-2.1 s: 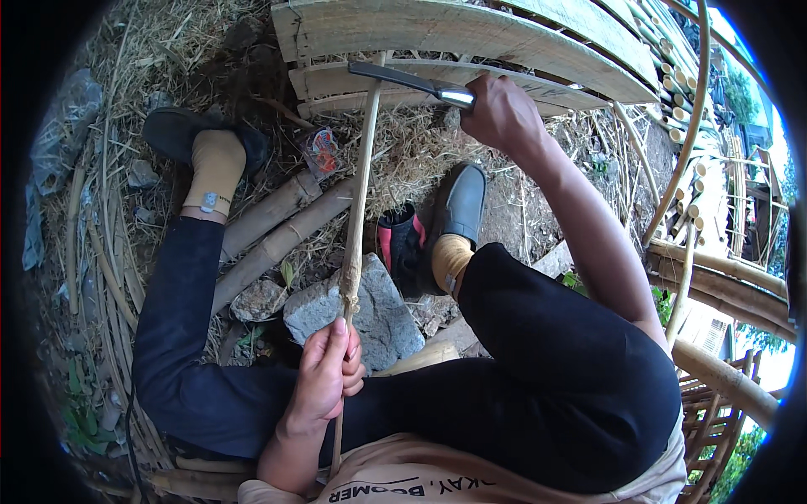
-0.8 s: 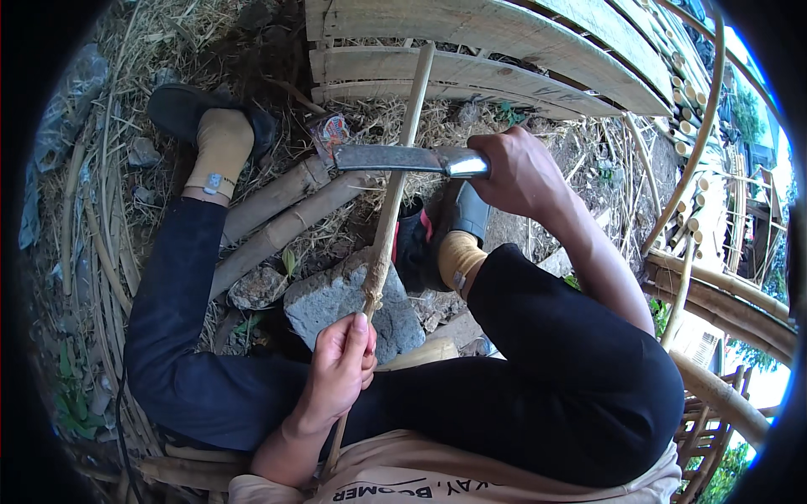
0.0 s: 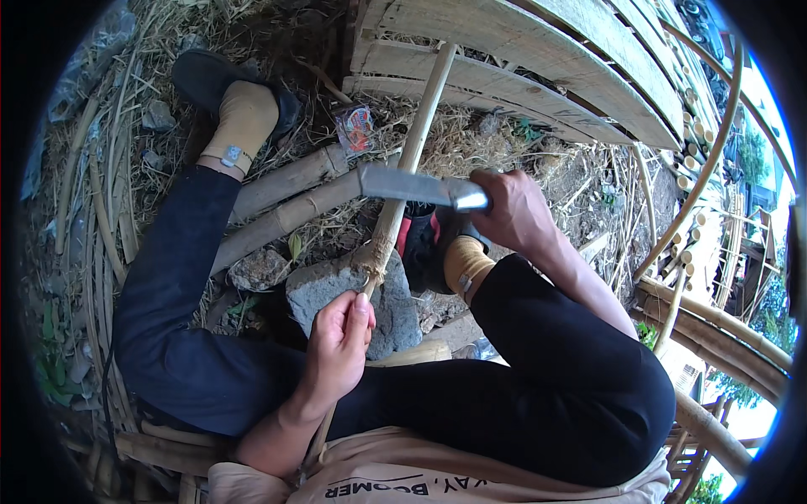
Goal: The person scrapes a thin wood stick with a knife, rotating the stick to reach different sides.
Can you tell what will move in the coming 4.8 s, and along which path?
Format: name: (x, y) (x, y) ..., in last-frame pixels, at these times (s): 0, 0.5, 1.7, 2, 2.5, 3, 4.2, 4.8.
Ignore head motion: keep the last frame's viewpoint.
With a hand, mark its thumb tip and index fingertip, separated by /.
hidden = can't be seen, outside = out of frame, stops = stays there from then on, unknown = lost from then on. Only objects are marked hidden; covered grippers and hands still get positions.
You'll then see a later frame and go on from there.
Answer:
thin bamboo stick: (380, 249) (372, 249) (383, 247) (381, 249) (379, 251) (393, 254) (404, 261) (382, 255)
broad-bladed knife: (431, 189) (429, 204) (473, 127) (433, 174) (444, 161) (467, 155) (468, 180) (431, 181)
left hand: (365, 296)/(369, 328) (359, 291)/(366, 324) (364, 298)/(371, 330) (363, 297)/(369, 329) (363, 303)/(367, 328) (368, 297)/(376, 327) (375, 304)/(381, 341) (358, 294)/(368, 329)
right hand: (476, 209)/(474, 191) (464, 222)/(466, 198) (499, 156)/(506, 159) (480, 190)/(485, 185) (500, 176)/(502, 169) (507, 178)/(507, 171) (505, 197)/(508, 191) (468, 210)/(482, 197)

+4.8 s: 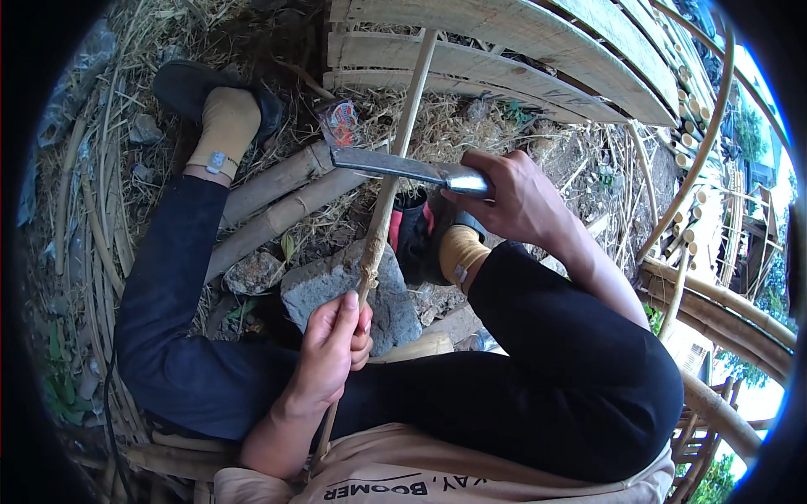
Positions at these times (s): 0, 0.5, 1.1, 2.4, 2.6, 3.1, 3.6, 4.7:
thin bamboo stick: (373, 249) (373, 247) (382, 247) stops
broad-bladed knife: (420, 170) (411, 190) (415, 193) (430, 179) (442, 161) (449, 157) (441, 158) (468, 123)
left hand: (350, 290)/(362, 326) (352, 285)/(363, 318) (366, 299)/(370, 329) (368, 299)/(375, 330) (366, 296)/(377, 329) (365, 294)/(374, 327) (367, 296)/(373, 327) (370, 300)/(375, 332)
right hand: (460, 197)/(474, 184) (459, 205)/(463, 194) (467, 200)/(471, 184) (480, 182)/(473, 167) (492, 162)/(490, 152) (486, 177)/(487, 172) (492, 172)/(491, 163) (509, 154)/(510, 145)

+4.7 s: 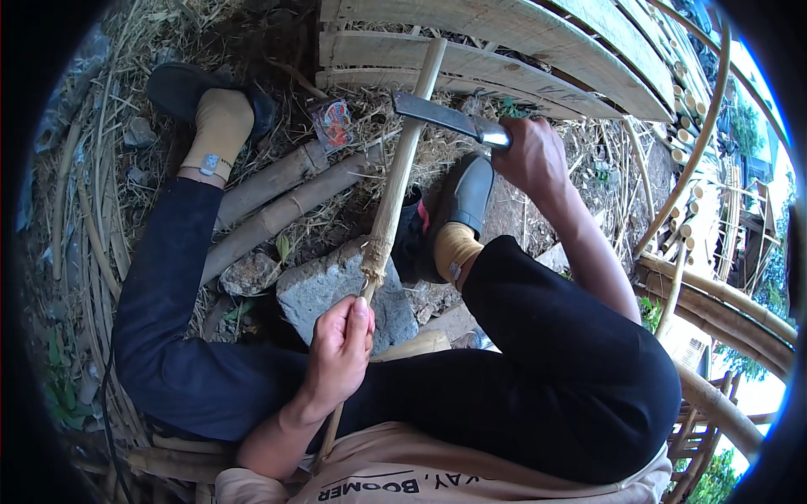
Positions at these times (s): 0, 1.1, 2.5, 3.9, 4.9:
thin bamboo stick: (378, 251) (378, 256) (397, 269) (341, 241) (348, 245)
broad-bladed knife: (458, 121) (431, 152) (497, 103) (389, 181) (395, 188)
left hand: (363, 300)/(369, 332) (362, 308)/(367, 341) (379, 324)/(376, 351) (345, 288)/(347, 299) (340, 294)/(327, 262)
right hand: (499, 151)/(500, 142) (484, 163)/(483, 153) (529, 135)/(526, 125) (449, 188)/(455, 166) (447, 207)/(461, 186)

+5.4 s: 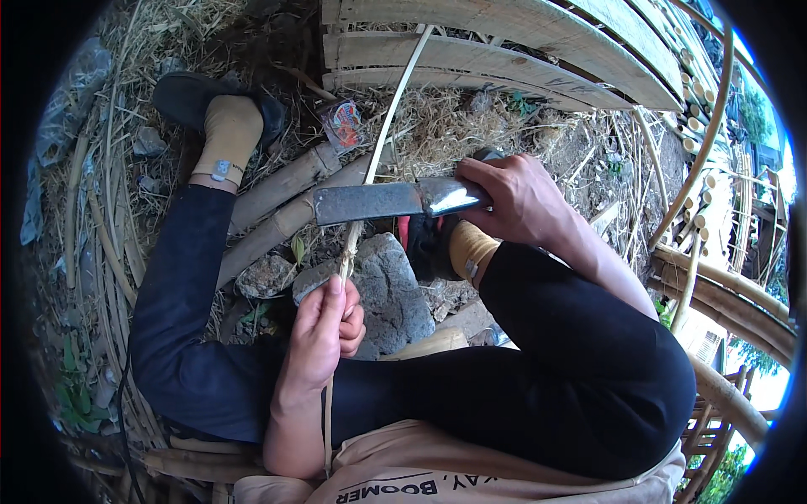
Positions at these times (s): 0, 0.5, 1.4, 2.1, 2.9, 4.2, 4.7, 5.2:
broad-bladed knife: (406, 199) (397, 184) (401, 167) (386, 180) (403, 173) (394, 180) (401, 174) (434, 122)
left hand: (334, 274)/(345, 312) (341, 276)/(355, 307) (354, 287)/(345, 276) (352, 284)/(352, 296) (354, 281)/(350, 292) (358, 292)/(343, 277) (356, 289)/(347, 284) (360, 291)/(351, 285)
right hand: (468, 208)/(469, 184) (457, 195)/(459, 173) (459, 179)/(459, 165) (444, 193)/(449, 177) (447, 193)/(449, 175) (458, 183)/(463, 171) (471, 174)/(474, 161) (467, 161)/(482, 154)

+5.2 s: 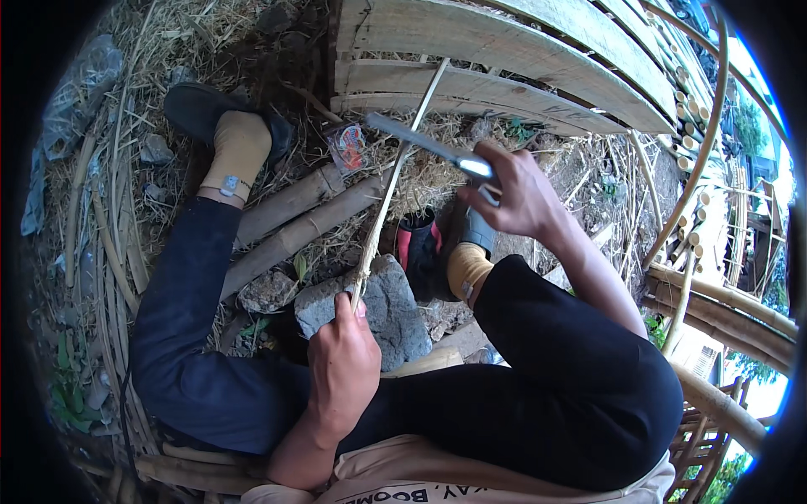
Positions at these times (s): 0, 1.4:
broad-bladed knife: (439, 149) (421, 185)

